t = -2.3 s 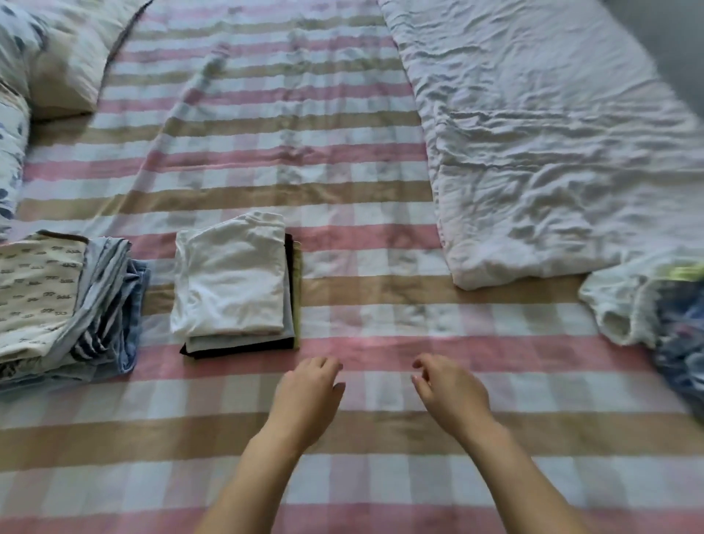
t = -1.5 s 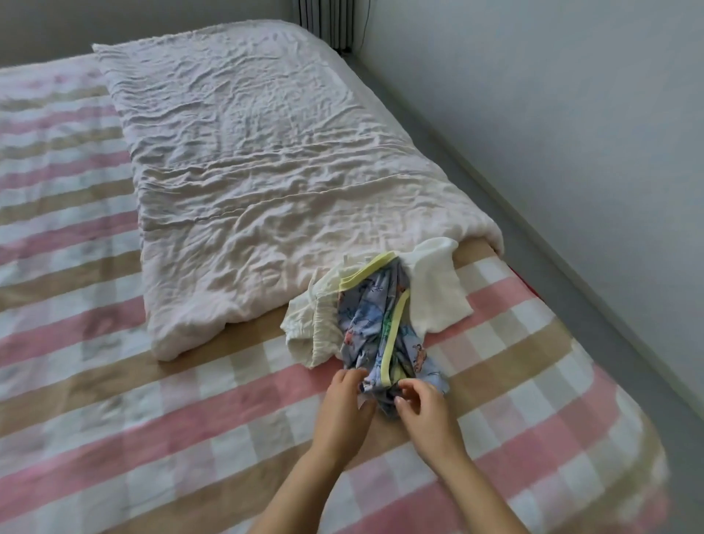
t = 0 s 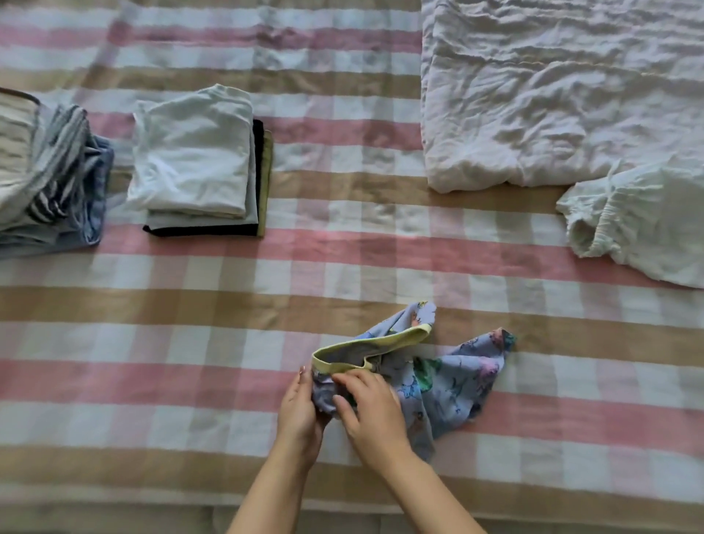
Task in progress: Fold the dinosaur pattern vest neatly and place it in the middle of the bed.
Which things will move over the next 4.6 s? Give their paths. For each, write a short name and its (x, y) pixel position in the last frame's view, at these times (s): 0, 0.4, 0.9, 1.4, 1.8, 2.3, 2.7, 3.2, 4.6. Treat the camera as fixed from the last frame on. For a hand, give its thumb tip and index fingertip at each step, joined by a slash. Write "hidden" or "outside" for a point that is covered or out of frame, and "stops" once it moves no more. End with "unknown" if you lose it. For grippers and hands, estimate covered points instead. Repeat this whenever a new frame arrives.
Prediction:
blue dinosaur vest with yellow trim: (409, 380) (403, 380) (310, 403) hidden hidden hidden hidden (296, 487) (347, 325)
left hand: (309, 366)/(331, 363) (335, 380)/(325, 368) (227, 352)/(232, 363) unknown
right hand: (334, 389)/(331, 366) (436, 330)/(414, 295) (495, 289)/(500, 297) unknown

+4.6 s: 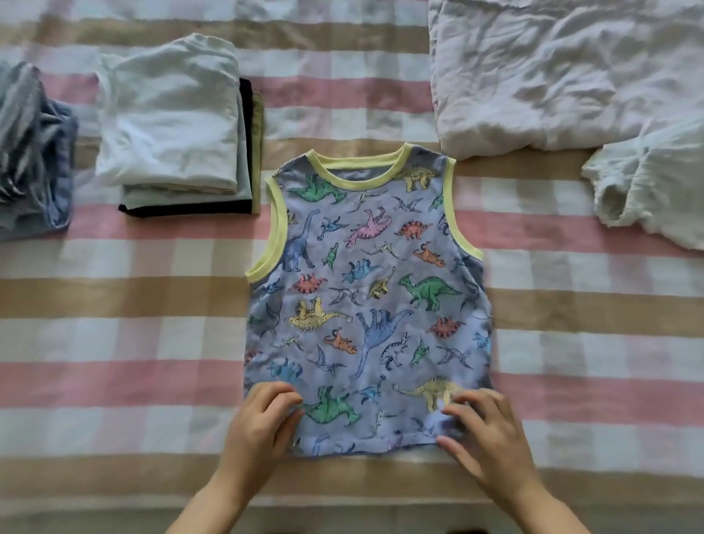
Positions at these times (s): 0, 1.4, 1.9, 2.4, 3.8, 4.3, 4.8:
blue dinosaur vest with yellow trim: (366, 306) (371, 288) (367, 283) (368, 225) (370, 318) (376, 317) (370, 320)
left hand: (304, 401)/(297, 402) (245, 389)/(246, 384) (241, 369)/(247, 371) (238, 166)/(237, 177) (240, 368)/(231, 370) (283, 350)/(273, 333) (492, 268)/(458, 253)
right hand: (437, 433)/(445, 408) (512, 389)/(507, 390) (499, 371)/(498, 371) (485, 155)/(484, 167) (495, 368)/(497, 367) (509, 374)/(514, 361) (483, 371)/(487, 363)

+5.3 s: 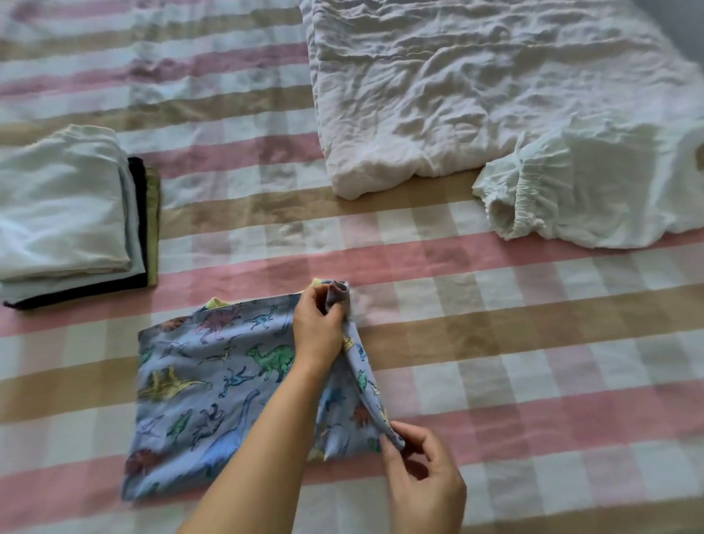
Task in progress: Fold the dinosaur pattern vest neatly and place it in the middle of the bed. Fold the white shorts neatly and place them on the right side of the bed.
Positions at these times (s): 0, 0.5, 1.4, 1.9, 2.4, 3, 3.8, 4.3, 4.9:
blue dinosaur vest with yellow trim: (251, 385) (184, 400) (179, 398) outside (34, 203) stops
white shorts: (594, 185) (594, 185) (594, 185) (594, 185) (594, 185) (594, 185) (594, 185) (567, 209) (451, 274)
left hand: (339, 299)/(338, 293) (153, 339)/(151, 326) (154, 400)/(138, 394) outside (0, 202)/(6, 201) outside (545, 242)/(542, 237) (501, 192)/(491, 192) (429, 317)/(415, 260)
right hand: (372, 437)/(379, 429) (108, 500)/(107, 510) (236, 378)/(235, 395) outside (87, 186)/(99, 188) (146, 254)/(149, 255) (611, 252)/(596, 249) (512, 210)/(531, 189) (477, 289)/(464, 244)

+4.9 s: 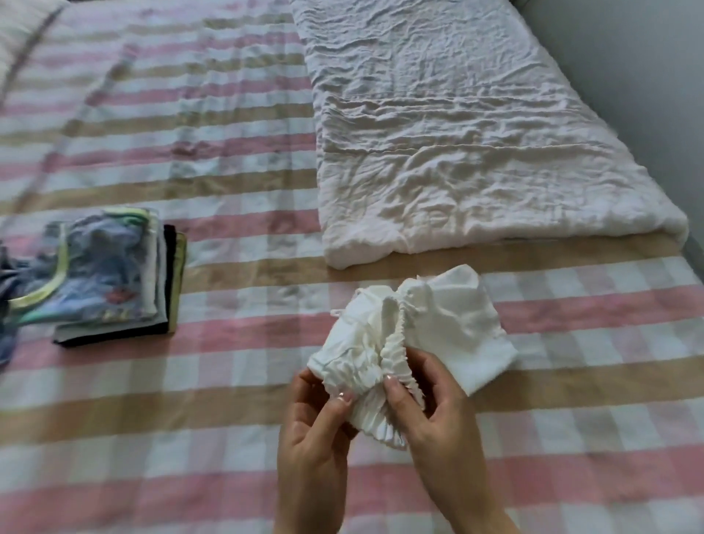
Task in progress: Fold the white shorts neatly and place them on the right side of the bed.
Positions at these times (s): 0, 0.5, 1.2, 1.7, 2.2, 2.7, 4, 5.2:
white shorts: (412, 341) (321, 418) (327, 413) (306, 409) (262, 424) (240, 429) (250, 371) (292, 361)
left hand: (351, 397)/(347, 357) outside/(242, 512) (260, 485)/(273, 451) outside unknown
right hand: (381, 382)/(379, 349) (271, 480)/(256, 478) (271, 533)/(290, 516) outside unknown

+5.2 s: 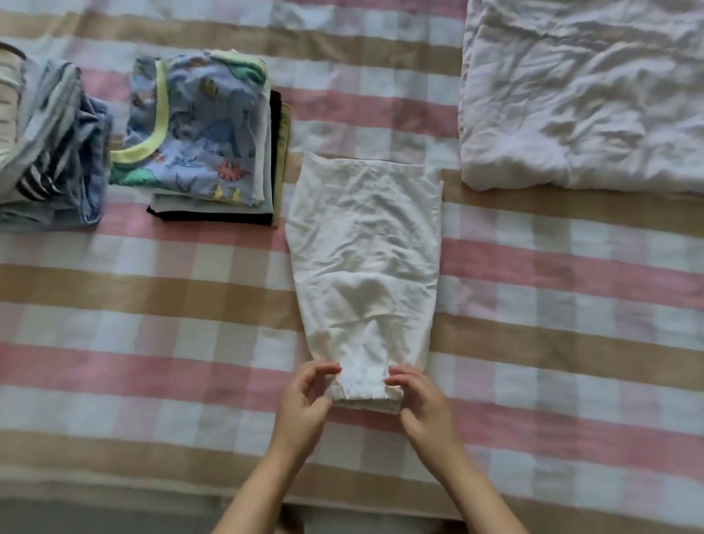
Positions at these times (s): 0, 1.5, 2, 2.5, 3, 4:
white shorts: (365, 277) (366, 263) (371, 248) (372, 248) (335, 251) (174, 115)
left hand: (328, 395)/(341, 369) (319, 304)/(322, 313) (323, 215)/(323, 225) (350, 233)/(333, 203) (301, 246)/(297, 228) (169, 104)/(187, 79)
right hand: (409, 411)/(385, 383) (415, 313)/(414, 313) (407, 223)/(410, 234) (403, 234)/(432, 205) (381, 224)/(383, 238) (208, 81)/(209, 55)

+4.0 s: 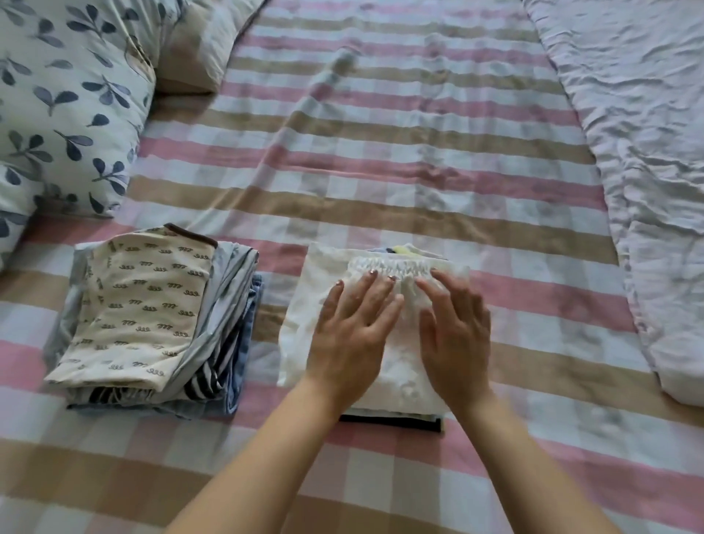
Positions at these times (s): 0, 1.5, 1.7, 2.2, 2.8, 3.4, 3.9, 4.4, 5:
blue dinosaur vest with yellow trim: (394, 250) (388, 255) (403, 308) (461, 514) hidden hidden hidden hidden outside
white shorts: (380, 328) (381, 332) (396, 404) outside hidden hidden hidden hidden outside
folded stack of white, grey, black and olive clothes: (391, 420) (378, 423) (397, 515) outside hidden hidden hidden hidden outside
left hand: (379, 318)/(395, 292) (352, 318)/(346, 334) (366, 387)/(351, 380) outside unknown
right hand: (426, 301)/(425, 273) (419, 319)/(427, 331) (443, 392)/(446, 390) outside unknown

